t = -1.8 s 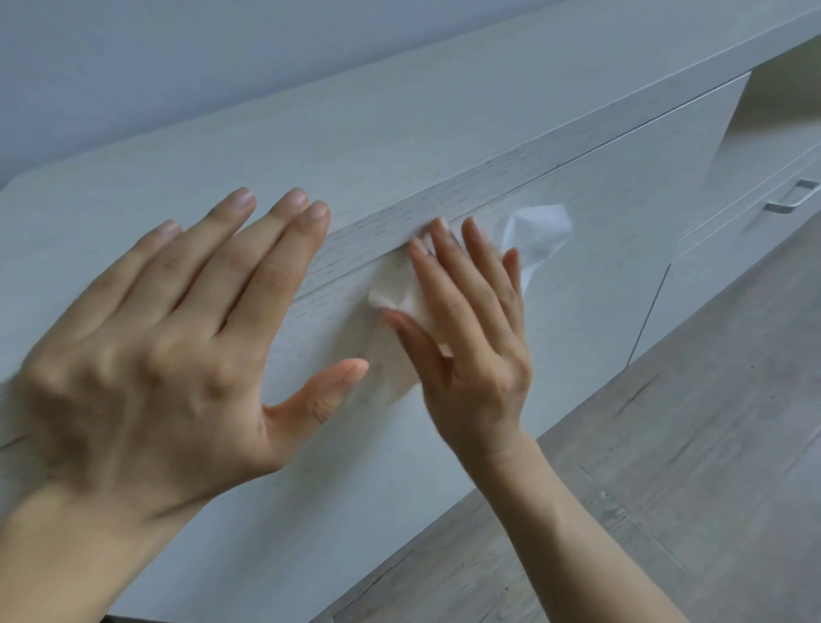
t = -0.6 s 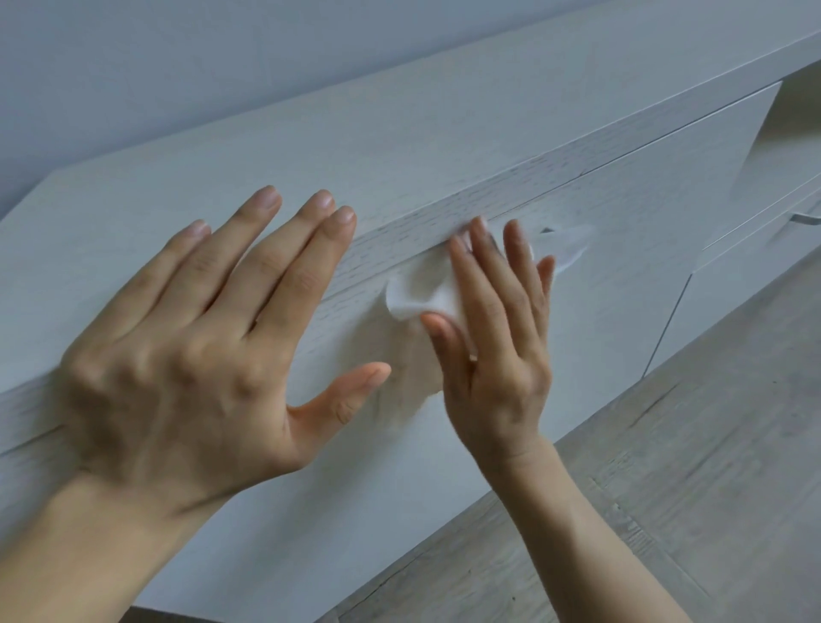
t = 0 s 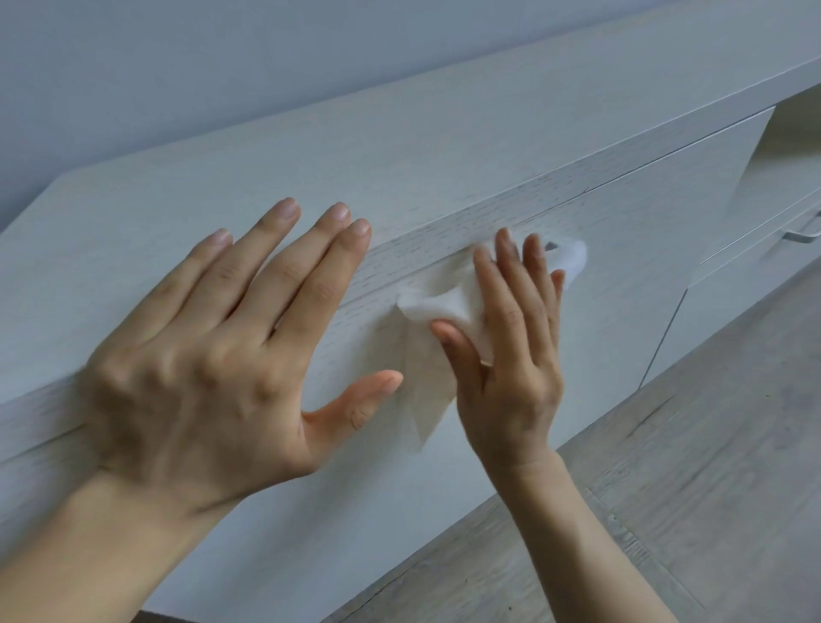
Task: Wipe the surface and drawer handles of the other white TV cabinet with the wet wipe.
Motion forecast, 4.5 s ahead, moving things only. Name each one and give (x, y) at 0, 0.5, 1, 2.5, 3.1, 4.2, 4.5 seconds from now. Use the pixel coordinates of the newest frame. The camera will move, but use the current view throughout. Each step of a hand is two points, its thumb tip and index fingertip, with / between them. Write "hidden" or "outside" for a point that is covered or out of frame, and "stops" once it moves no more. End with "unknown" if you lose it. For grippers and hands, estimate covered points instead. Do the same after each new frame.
white wet wipe: (468, 308) (454, 312) (471, 309) (496, 311) outside outside outside
left hand: (381, 338)/(341, 211) (383, 336)/(343, 209) (385, 339)/(341, 208) (345, 319)/(338, 211) outside (792, 247)/(752, 211) (794, 249)/(760, 213)
right hand: (452, 299)/(504, 247) (438, 306)/(494, 249) (444, 295)/(512, 243) (478, 329)/(479, 299) outside (820, 237)/(803, 227) (800, 234)/(792, 225)

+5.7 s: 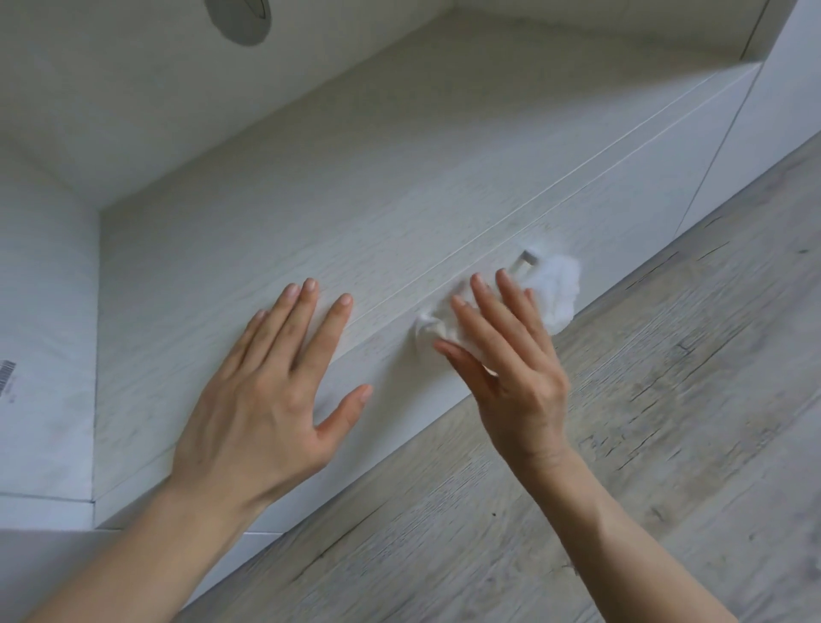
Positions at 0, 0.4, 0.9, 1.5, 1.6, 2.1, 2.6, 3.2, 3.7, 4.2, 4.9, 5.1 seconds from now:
white wet wipe: (500, 306) (493, 308) (506, 314) (494, 306) (487, 315) (493, 316) (519, 284) (501, 299) (501, 309) (477, 320) (487, 320) (492, 316)
right hand: (445, 329)/(466, 293) (447, 326)/(479, 287) (449, 328)/(461, 291) (462, 314)/(471, 281) (445, 325)/(451, 292) (466, 312)/(488, 277) (459, 334)/(456, 309) (459, 313)/(485, 280) (442, 337)/(471, 298) (433, 330)/(516, 281) (433, 320)/(507, 267) (439, 323)/(492, 264)

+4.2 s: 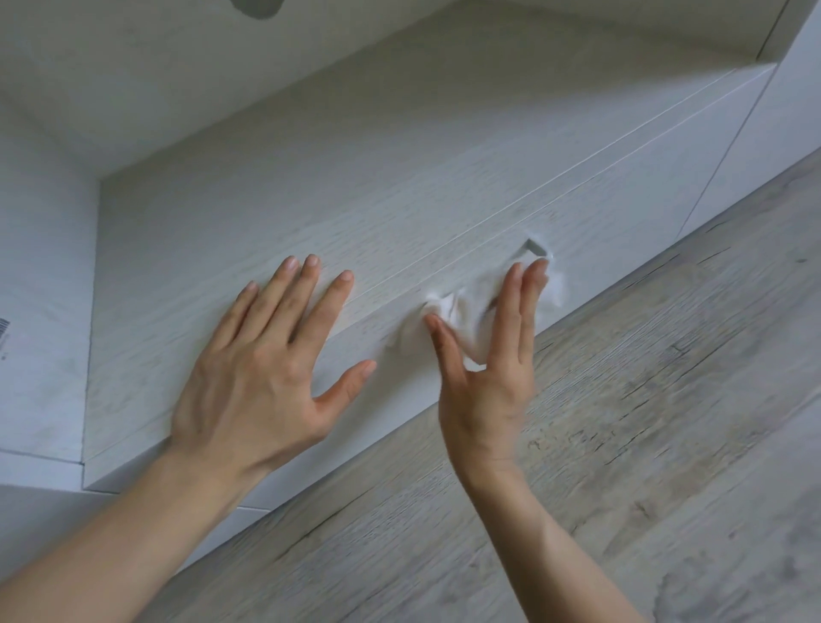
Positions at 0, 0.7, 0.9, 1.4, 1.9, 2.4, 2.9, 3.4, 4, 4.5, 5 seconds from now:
white wet wipe: (477, 306) (488, 305) (492, 301) (507, 294) (489, 288) (438, 396) hidden hidden outside outside outside
right hand: (433, 313)/(518, 268) (433, 302)/(510, 254) (439, 305)/(495, 250) (465, 304)/(514, 243) (458, 304)/(481, 252) (465, 377)/(463, 328) unknown

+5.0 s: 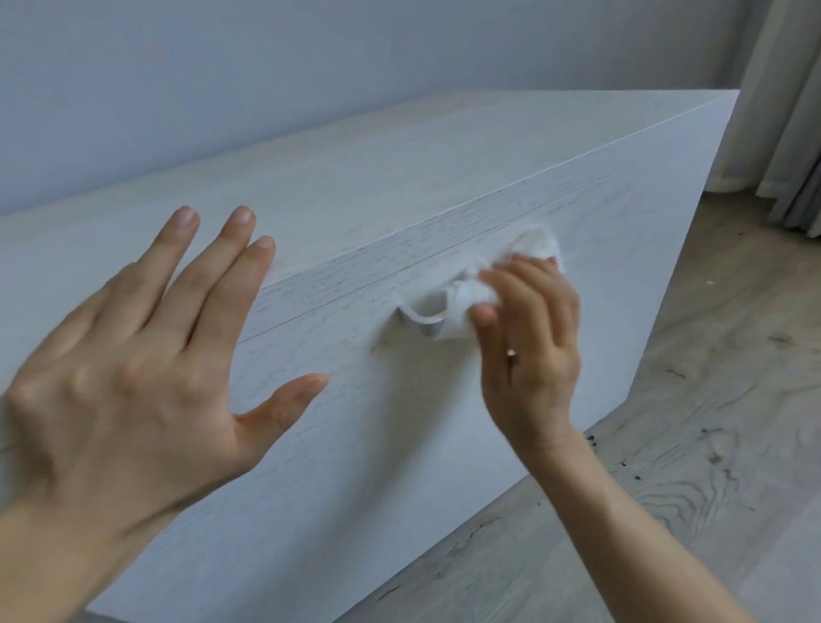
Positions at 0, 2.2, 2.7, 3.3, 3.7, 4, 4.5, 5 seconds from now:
white wet wipe: (494, 285) (451, 298) (465, 293) (455, 304) (449, 307) (445, 316) (444, 317) (434, 327)
left hand: (320, 356)/(273, 232) (318, 352)/(266, 236) (309, 338)/(254, 237) stops
right hand: (484, 297)/(488, 271) (432, 299)/(434, 272) (465, 294)/(467, 252) (423, 305)/(428, 271) (462, 297)/(455, 255) (419, 301)/(436, 270) (421, 312)/(444, 280) (402, 314)/(428, 287)

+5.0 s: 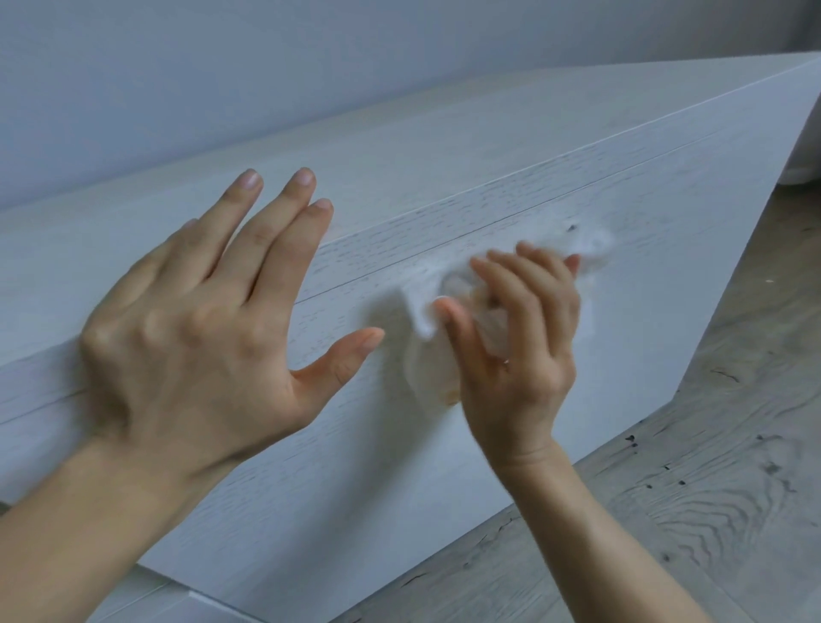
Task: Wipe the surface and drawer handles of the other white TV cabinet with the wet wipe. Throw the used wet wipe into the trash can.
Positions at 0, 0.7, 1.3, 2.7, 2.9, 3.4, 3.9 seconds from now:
white wet wipe: (488, 302) (507, 316) (469, 322) hidden hidden hidden hidden
right hand: (455, 287)/(482, 261) (496, 287)/(506, 252) (469, 279)/(501, 248) unknown

